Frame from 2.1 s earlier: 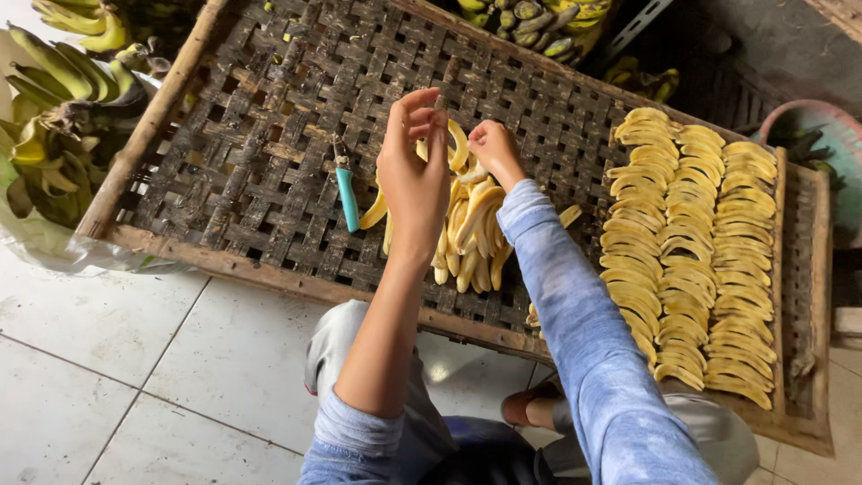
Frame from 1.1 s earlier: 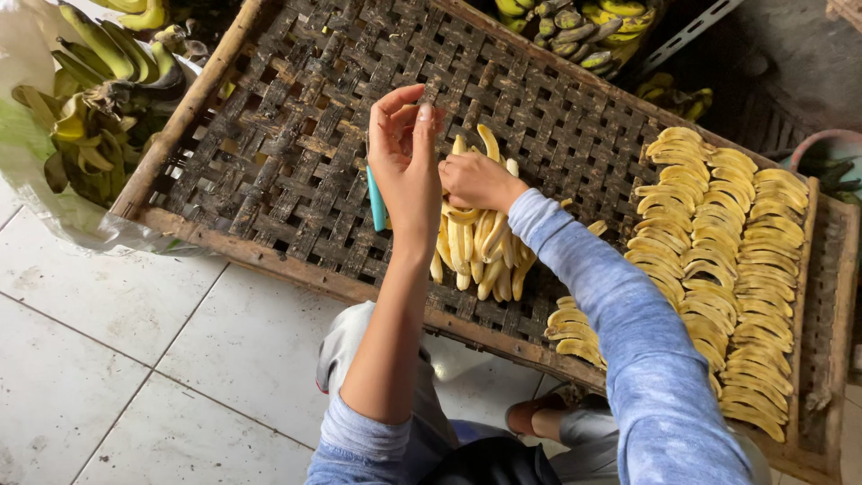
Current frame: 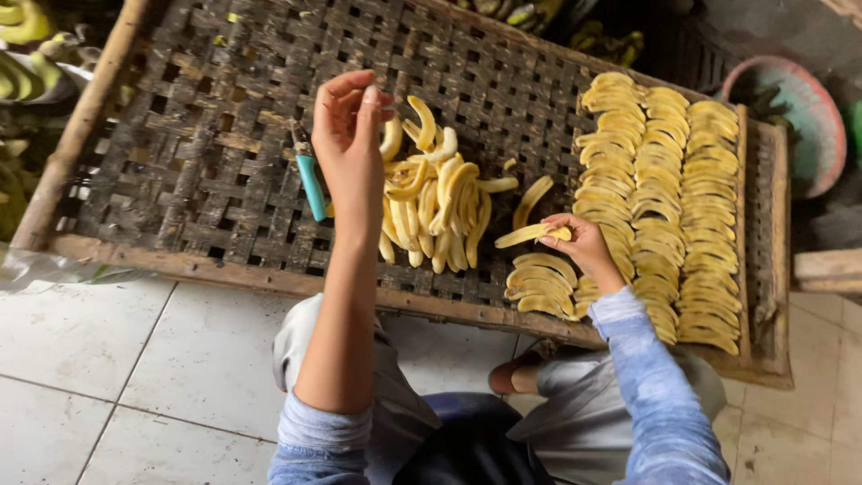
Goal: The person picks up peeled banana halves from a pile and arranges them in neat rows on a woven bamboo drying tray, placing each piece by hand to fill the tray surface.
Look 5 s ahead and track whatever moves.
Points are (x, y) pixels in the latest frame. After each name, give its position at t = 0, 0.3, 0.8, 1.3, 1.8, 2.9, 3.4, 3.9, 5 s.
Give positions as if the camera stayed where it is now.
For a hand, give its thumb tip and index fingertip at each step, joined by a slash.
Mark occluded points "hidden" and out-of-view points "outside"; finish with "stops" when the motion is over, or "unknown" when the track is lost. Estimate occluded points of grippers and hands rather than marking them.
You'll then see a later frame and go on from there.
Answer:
peeled banana half: (528, 234) (545, 245) stops
long curved banana half: (531, 199) (531, 199) (531, 199) (528, 203) (547, 193) (533, 233) (542, 228) stops
peeled banana half: hidden hidden hidden hidden hidden hidden (472, 172) (534, 162) (554, 212)
left hand: (373, 91)/(371, 79) (381, 94)/(379, 82) (375, 98)/(374, 89) (378, 97)/(378, 90) (453, 131)/(459, 125) (467, 143)/(466, 130) (448, 138)/(443, 126) (465, 152)/(458, 140) (444, 140)/(436, 128)
right hand: (542, 239)/(547, 230) (550, 249)/(549, 237) (549, 250)/(544, 238) (511, 174)/(543, 162) (547, 200)/(549, 190) (550, 234)/(554, 230) (456, 202)/(444, 185) (515, 169)/(512, 162) (493, 183)/(493, 180)

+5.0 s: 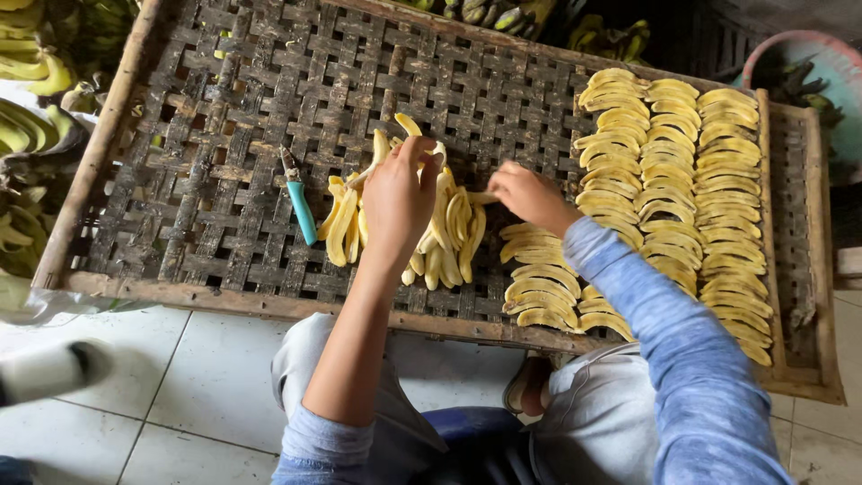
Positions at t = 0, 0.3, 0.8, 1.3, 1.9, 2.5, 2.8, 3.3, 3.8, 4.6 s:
broad curved banana half: hidden hidden (490, 187) (544, 209) (534, 209) stops
thin curved banana slice: hidden hidden hidden hidden (455, 221) (462, 212) (510, 155) (457, 149) hidden hidden
left hand: (435, 157)/(427, 145) (435, 159)/(426, 147) (440, 163)/(434, 155) (492, 225)/(480, 217) (443, 185)/(429, 184) (450, 185)/(440, 170) (455, 186)/(441, 172) (408, 143)/(400, 130) (350, 128)/(349, 117) (414, 143)/(410, 134)
right hand: (497, 191)/(496, 188) (419, 201)/(429, 202) (478, 181)/(475, 171) (516, 208)/(514, 201) (469, 219)/(470, 208) (472, 198)/(467, 195) (525, 162)/(522, 153) (471, 154)/(468, 152) (375, 173)/(373, 170) (472, 177)/(473, 174)

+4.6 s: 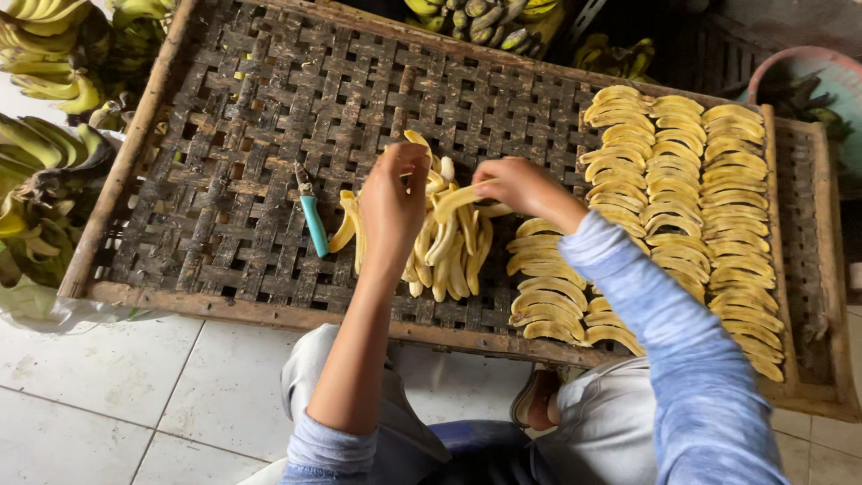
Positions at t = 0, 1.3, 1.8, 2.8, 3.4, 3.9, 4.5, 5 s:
peeled banana half: (455, 201) (564, 211) stops
left hand: (424, 160)/(420, 151) (465, 190)/(458, 183) (464, 191)/(457, 182) (470, 195)/(462, 184) (471, 195)/(462, 188) (477, 205)/(467, 199) (483, 217)/(474, 202) (483, 217)/(474, 200)
right hand: (480, 191)/(481, 188) (492, 222)/(483, 204) (496, 210)/(479, 201) (492, 215)/(489, 192) (477, 218)/(468, 192) (459, 213)/(460, 195) (462, 218)/(462, 205) (466, 218)/(465, 206)

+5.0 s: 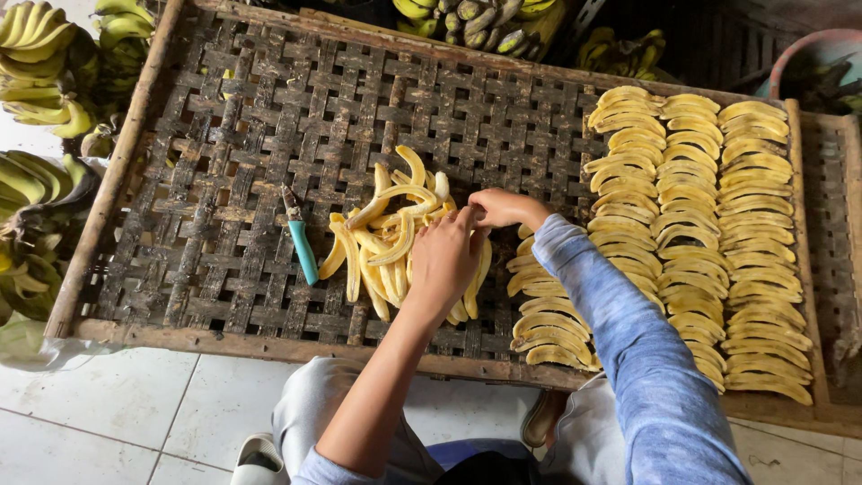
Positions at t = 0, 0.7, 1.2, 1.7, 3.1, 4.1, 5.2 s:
short broken banana piece: hidden hidden hidden hidden (478, 219) (485, 170) (515, 189)
left hand: (481, 229)/(472, 212) (480, 232)/(472, 211) (478, 237)/(471, 229) (511, 278)/(501, 267) (571, 290)/(570, 283) (563, 276)/(557, 269) (573, 284)/(560, 276)
right hand: (467, 226)/(466, 213) (467, 227)/(469, 214) (457, 229)/(454, 208) (458, 220)/(451, 204) (471, 219)/(470, 214) (489, 174)/(489, 158) (500, 204)/(528, 183)

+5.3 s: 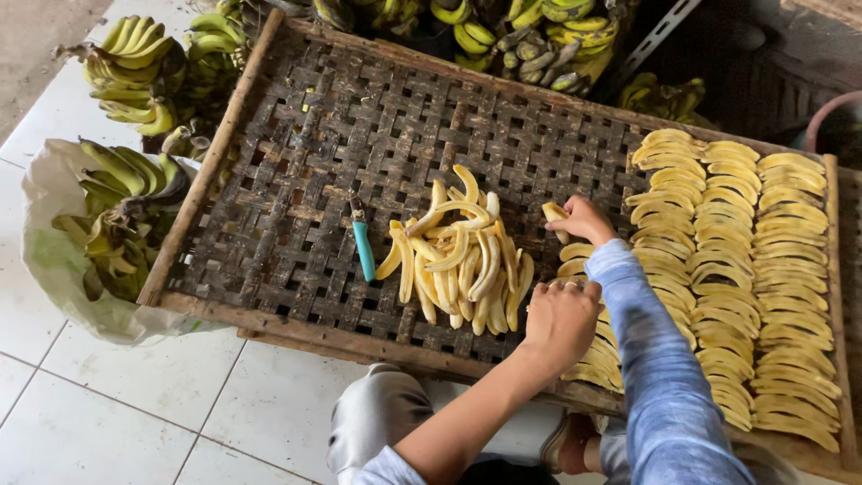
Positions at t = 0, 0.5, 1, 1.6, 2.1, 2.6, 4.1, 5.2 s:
thin curved banana slice: (462, 206) (462, 206) (437, 185) (433, 167) stops
short broken banana piece: (555, 217) (554, 219) (417, 178) stops
thick curved banana half: (434, 210) (434, 210) (434, 210) (430, 228) (412, 208) (406, 207) (409, 208) (504, 198)
left hand: (598, 307)/(586, 298) (547, 330)/(541, 317) (535, 333)/(532, 309) (538, 336)/(536, 314) (540, 339)/(538, 317) (540, 341)/(538, 317) (553, 356)/(557, 323) (540, 347)/(542, 328)
right hand: (539, 225)/(563, 212) (542, 224)/(549, 210) (465, 219)/(470, 200) (453, 218)/(441, 214) (429, 210)/(430, 202) (432, 211)/(428, 191) (567, 213)/(565, 209) (524, 190)/(522, 181)

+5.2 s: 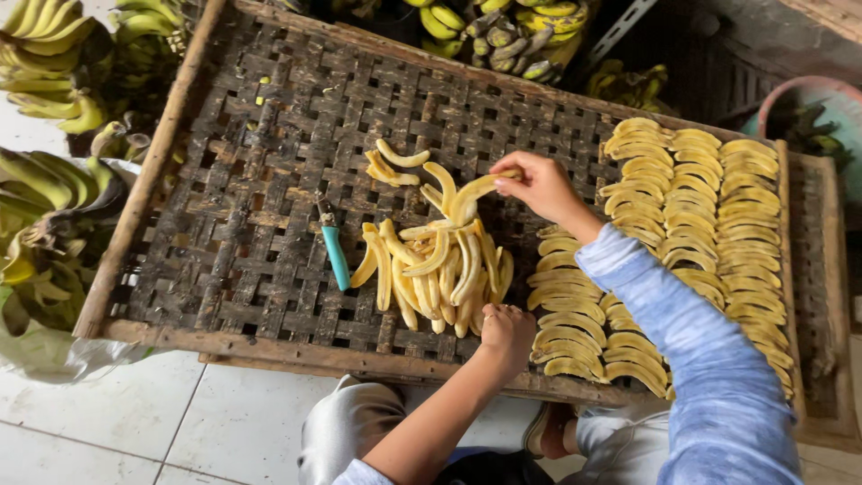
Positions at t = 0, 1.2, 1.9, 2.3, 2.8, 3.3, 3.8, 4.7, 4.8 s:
thick curved banana half: (475, 190) (562, 219) (575, 220) stops
flat yellow banana half: (397, 247) (397, 247) (394, 244) (464, 217) (558, 180) (583, 208) stops
left hand: (516, 338)/(518, 319) (528, 341)/(532, 312) (543, 355)/(548, 345) (539, 365)/(543, 348) (536, 337)/(543, 324) (534, 337)/(541, 323) (539, 345)/(548, 318) (550, 351)/(559, 320) (551, 354)/(560, 324)
right hand: (496, 182)/(493, 172) (557, 220)/(565, 211) (396, 258)/(394, 236) (401, 241)/(385, 208) (547, 182)/(536, 175) (566, 204)/(560, 194) (570, 177)/(569, 171) (364, 263)/(383, 254) (360, 255)/(375, 251)

